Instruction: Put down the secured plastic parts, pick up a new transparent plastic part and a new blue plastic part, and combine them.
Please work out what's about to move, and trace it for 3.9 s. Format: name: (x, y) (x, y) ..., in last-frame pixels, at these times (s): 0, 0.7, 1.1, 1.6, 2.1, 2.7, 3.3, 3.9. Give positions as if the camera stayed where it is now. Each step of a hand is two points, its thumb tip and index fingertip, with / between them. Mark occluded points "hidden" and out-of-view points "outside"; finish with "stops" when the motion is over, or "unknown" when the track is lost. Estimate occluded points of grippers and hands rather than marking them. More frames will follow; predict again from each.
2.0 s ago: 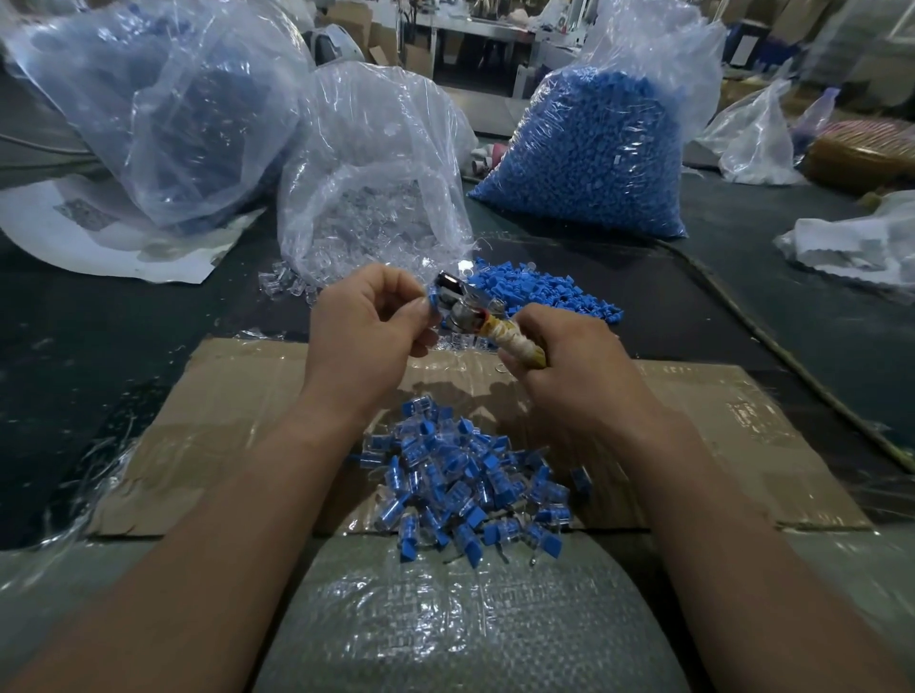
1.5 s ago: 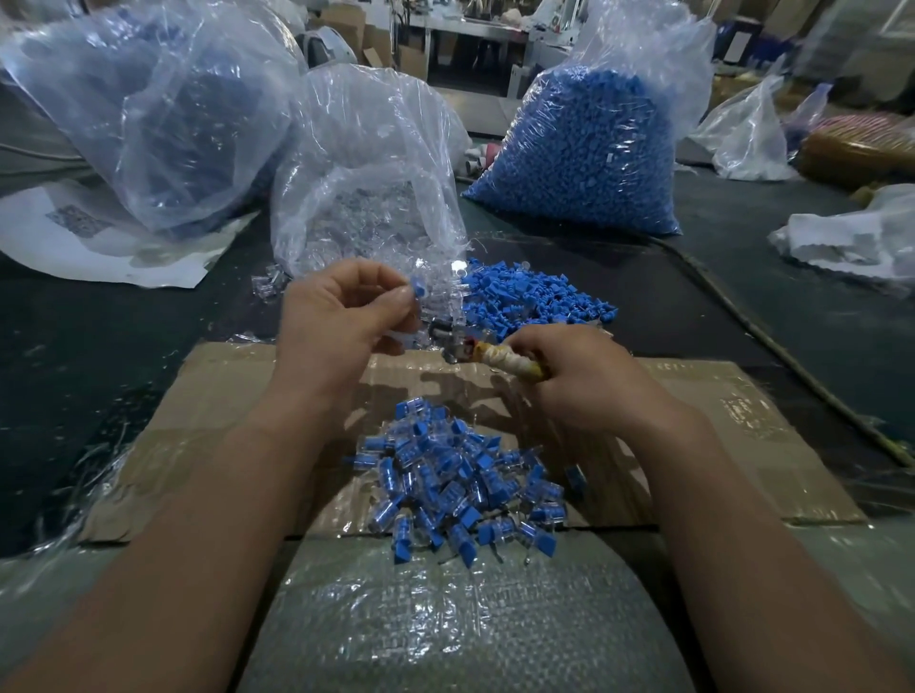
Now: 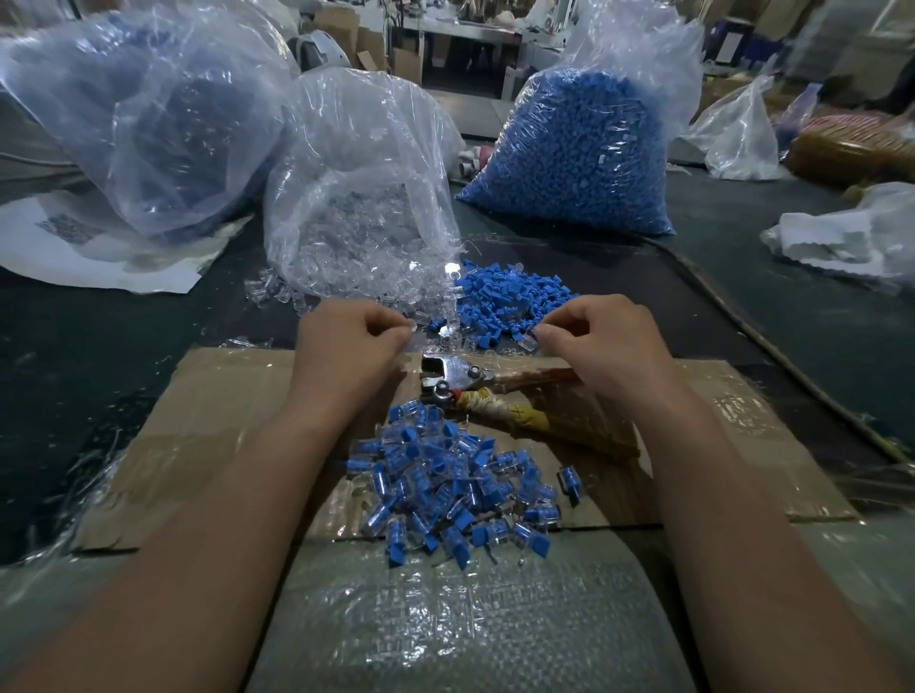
small transparent plastic part: (413, 330) (417, 315) (418, 314) (431, 323) (450, 328) (452, 333) (458, 339) (421, 313)
small blue plastic part: hidden (494, 341) (507, 332) (471, 324) (462, 328) (460, 332) (466, 341) (428, 312)
left hand: (408, 321)/(414, 316) (423, 319)/(426, 304) (423, 319)/(429, 304) (437, 327)/(439, 312) (457, 335)/(461, 318) (453, 336)/(455, 330) (462, 348)/(459, 336) (421, 319)/(424, 313)
right hand: (532, 319)/(532, 324) (502, 338)/(486, 335) (513, 330)/(503, 320) (464, 327)/(473, 321) (450, 336)/(469, 331) (446, 353)/(442, 306) (459, 347)/(454, 309) (512, 444)/(497, 363)

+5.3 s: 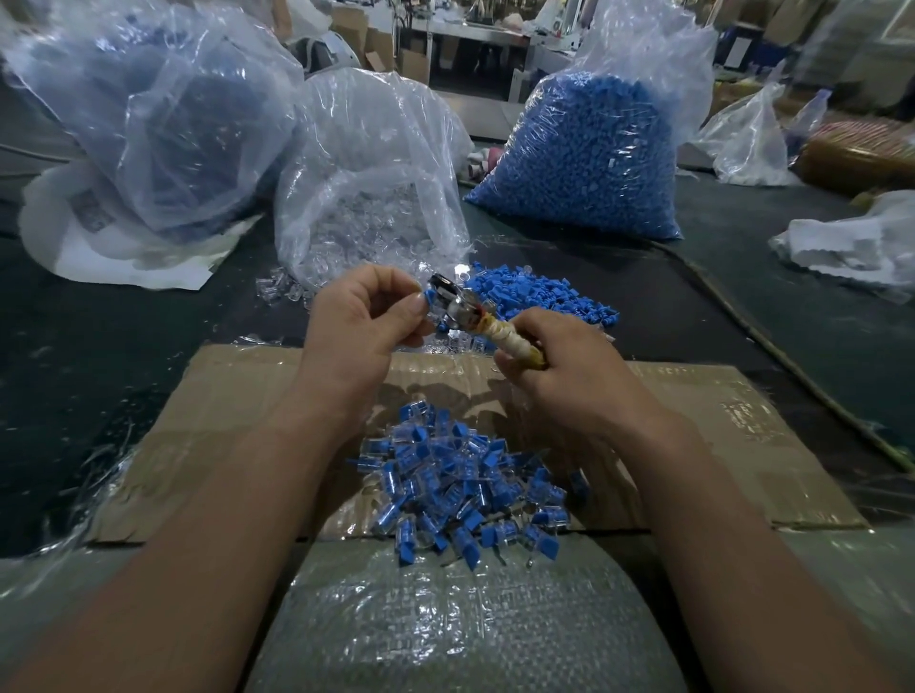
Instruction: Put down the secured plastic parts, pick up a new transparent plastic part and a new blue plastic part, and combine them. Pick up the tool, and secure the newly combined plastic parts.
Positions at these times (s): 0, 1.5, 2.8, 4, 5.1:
metal pliers with yellow-wrapped handle: (493, 326) (498, 390) (497, 400) stops
small transparent plastic part: hidden hidden hidden (394, 329) (434, 336)
left hand: (420, 304)/(425, 294) (469, 358)/(463, 364) (422, 330)/(445, 284) (392, 329)/(383, 334) (438, 343)/(440, 326)
right hand: (496, 360)/(500, 346) (483, 428)/(496, 385) (509, 354)/(500, 354) (516, 326)/(513, 333) (480, 327)/(485, 320)

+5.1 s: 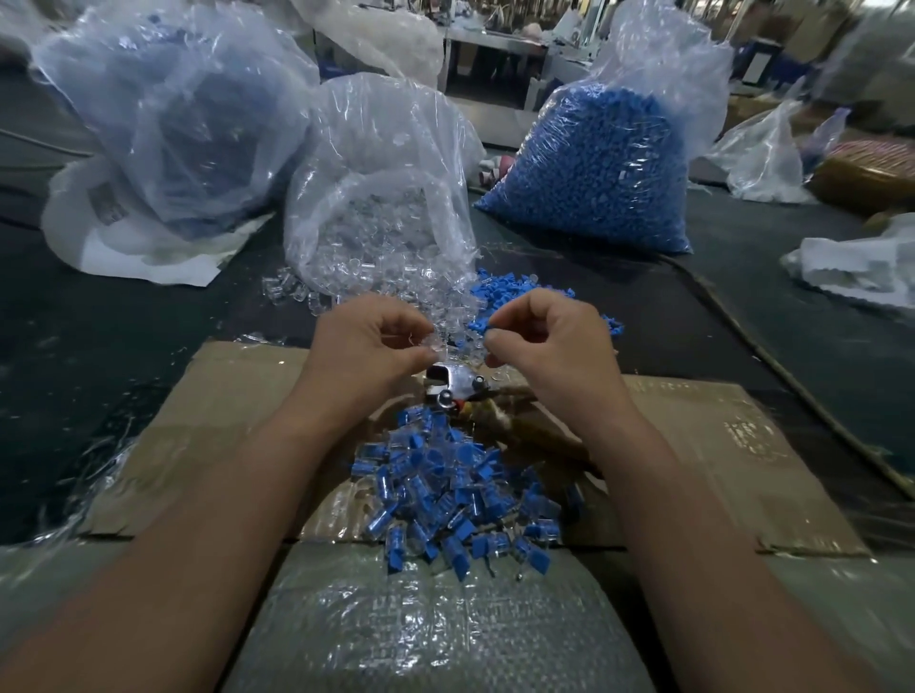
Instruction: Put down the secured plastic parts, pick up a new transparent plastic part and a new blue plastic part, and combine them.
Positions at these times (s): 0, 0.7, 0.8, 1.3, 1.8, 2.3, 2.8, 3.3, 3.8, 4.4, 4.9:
metal pliers with yellow-wrapped handle: (493, 407) (493, 407) (493, 407) (493, 407) (493, 407) (493, 407) (493, 407) (494, 410) (498, 385) (502, 329) (492, 338)
small transparent plastic part: (433, 343) (448, 337) (453, 338) (454, 336) (451, 336) (459, 335) (456, 346) (426, 319) (421, 319) (423, 309) (426, 312)
small blue plastic part: (483, 330) (462, 340) (467, 338) (465, 333) (460, 336) (468, 335) (463, 347) (433, 316) (428, 317) (430, 307) (431, 309)
left hand: (437, 350)/(440, 333) (447, 343)/(460, 319) (452, 346)/(466, 319) (452, 344)/(465, 327) (451, 347)/(454, 337) (458, 352)/(469, 341) (458, 361)/(460, 346) (426, 328)/(427, 319) (420, 325)/(423, 317) (423, 312)/(428, 309) (421, 315)/(429, 312)
right hand: (480, 336)/(485, 329) (467, 342)/(471, 342) (471, 343)/(474, 343) (447, 345)/(456, 309) (452, 359)/(442, 303) (458, 349)/(459, 300) (457, 358)/(453, 310) (513, 450)/(496, 377) (522, 394)/(499, 383) (500, 357)/(512, 342) (488, 367)/(500, 363)

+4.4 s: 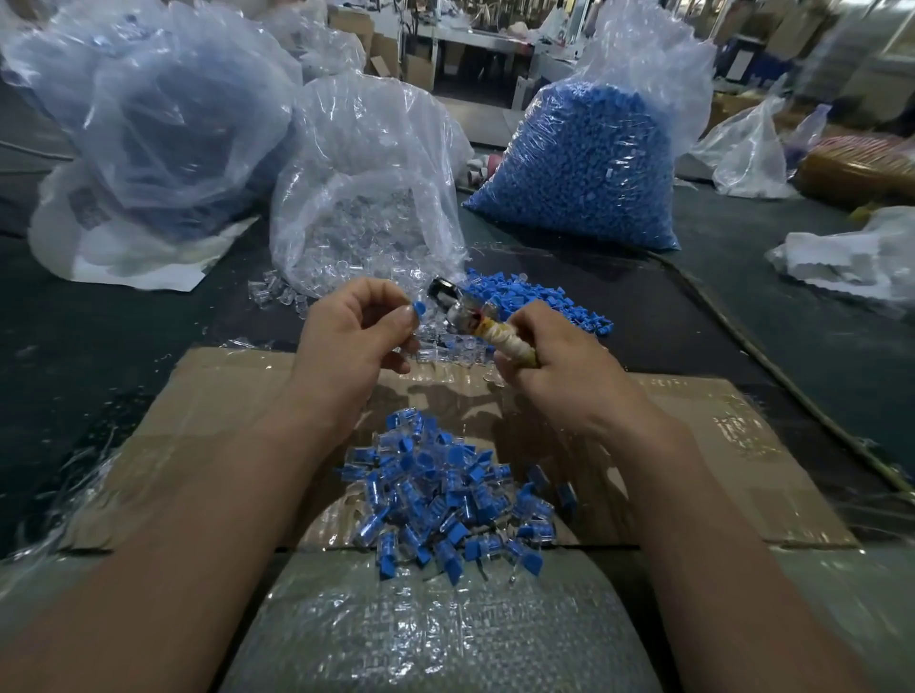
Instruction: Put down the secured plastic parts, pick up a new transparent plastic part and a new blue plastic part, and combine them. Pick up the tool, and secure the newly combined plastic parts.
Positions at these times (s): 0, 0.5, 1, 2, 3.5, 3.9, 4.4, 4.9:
metal pliers with yellow-wrapped handle: (492, 329) (481, 338) (482, 336) (495, 411) stops
small transparent plastic part: hidden hidden hidden hidden hidden (406, 344) (417, 329) (436, 336)
small blue plastic part: hidden hidden hidden hidden hidden hidden (524, 331) (474, 319)
left hand: (411, 313)/(416, 310) (410, 316)/(417, 313) (405, 312)/(411, 311) (403, 336)/(408, 328) (397, 328)/(412, 335) (407, 342)/(406, 343) (414, 330)/(416, 326) (433, 337)/(431, 329)
right hand: (491, 357)/(502, 341) (479, 367)/(491, 362) (481, 362)/(487, 357) (488, 449)/(487, 382) (510, 349)/(489, 302) (515, 350)/(502, 341) (525, 339)/(510, 312) (463, 334)/(466, 309)

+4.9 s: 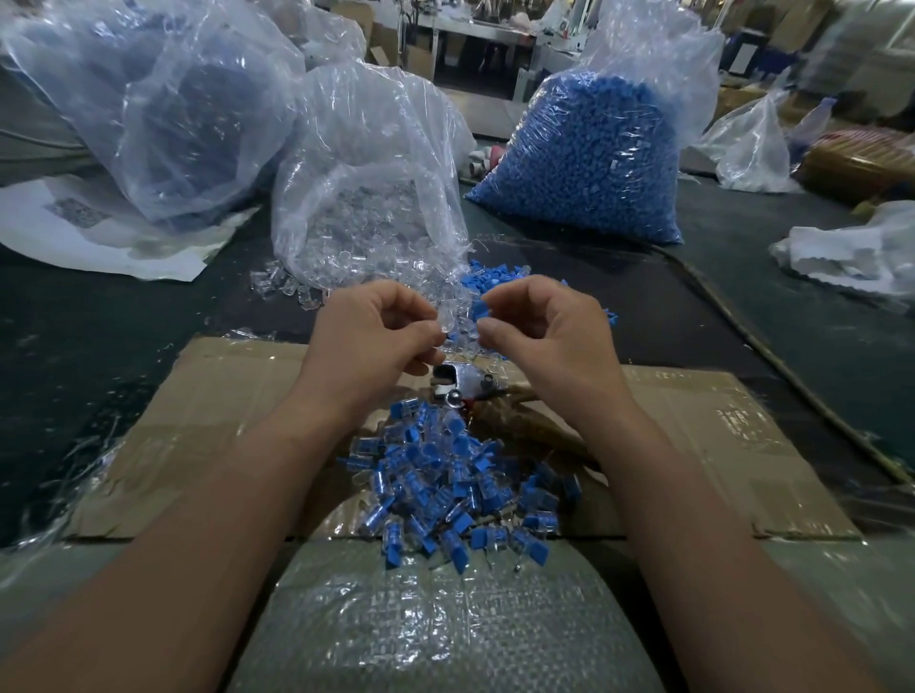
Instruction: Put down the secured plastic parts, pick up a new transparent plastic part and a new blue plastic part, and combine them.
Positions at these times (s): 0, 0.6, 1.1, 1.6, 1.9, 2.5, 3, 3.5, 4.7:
small transparent plastic part: (442, 327) (449, 328) (453, 332) (459, 336) (456, 329) (453, 327) (454, 331) (457, 331) (451, 337)
small blue plastic part: (480, 310) (475, 317) (463, 329) (468, 338) (465, 329) (461, 327) (467, 328) (469, 331) (460, 337)
left hand: (438, 328)/(437, 320) (445, 331)/(441, 325) (453, 338)/(453, 328) (466, 341)/(459, 333) (461, 333)/(457, 327) (453, 332)/(452, 328) (446, 329)/(457, 328) (446, 334)/(460, 332) (457, 347)/(455, 336)
right hand: (469, 325)/(473, 300) (456, 327)/(461, 307) (439, 341)/(456, 323) (448, 353)/(456, 328) (464, 328)/(447, 312) (442, 345)/(438, 306) (452, 346)/(453, 299) (455, 349)/(455, 302) (458, 343)/(451, 307)

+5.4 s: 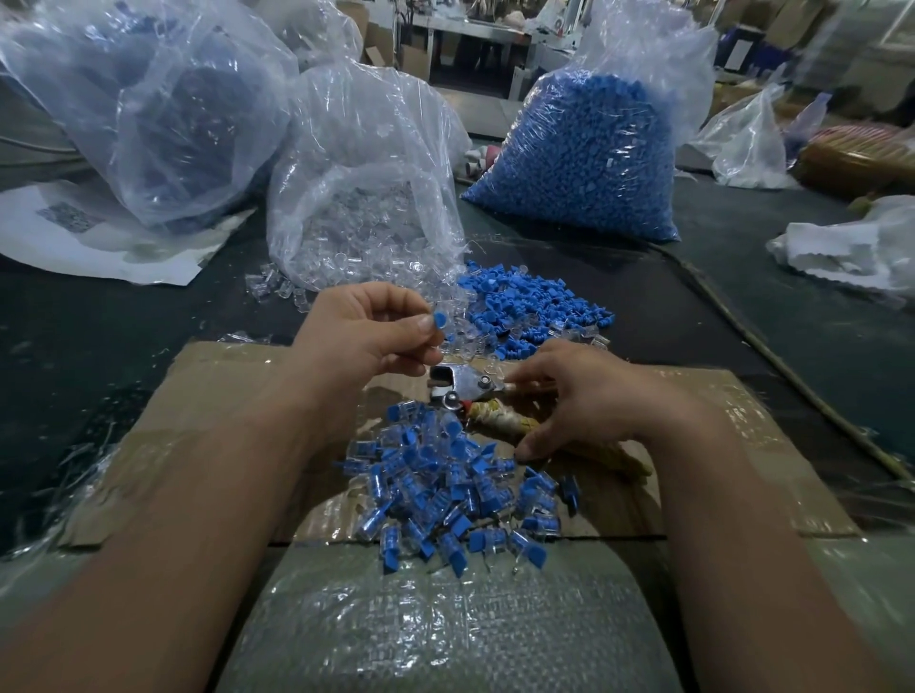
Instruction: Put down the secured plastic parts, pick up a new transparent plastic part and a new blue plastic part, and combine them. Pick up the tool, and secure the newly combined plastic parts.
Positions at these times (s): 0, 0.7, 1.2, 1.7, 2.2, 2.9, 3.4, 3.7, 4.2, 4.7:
metal pliers with yellow-wrapped handle: (499, 407) (530, 311) (496, 323) (491, 326) (492, 329) (487, 336) (491, 339) (493, 368) (496, 400) (496, 406)
small transparent plastic part: (432, 321) (415, 305) (423, 298) (422, 300) (424, 301) (418, 309) (411, 302) (429, 313) (447, 334) (452, 347)
small blue plastic part: (439, 319) (422, 302) (429, 296) (428, 297) (431, 298) (425, 307) (418, 299) (437, 313) (459, 331) (467, 346)
left hand: (433, 328)/(431, 322) (416, 309)/(416, 302) (421, 304)/(424, 295) (423, 304)/(427, 296) (422, 306)/(428, 299) (417, 309)/(425, 309) (408, 303)/(413, 298) (427, 317)/(431, 312) (440, 343)/(445, 326) (451, 355)/(464, 342)
right hand: (504, 450)/(493, 377) (522, 326)/(546, 347) (489, 343)/(489, 306) (483, 349)/(490, 331) (483, 350)/(499, 345) (483, 363)/(487, 357) (490, 366)/(492, 356) (487, 392)/(489, 371) (478, 435)/(478, 366) (457, 357)/(449, 319)

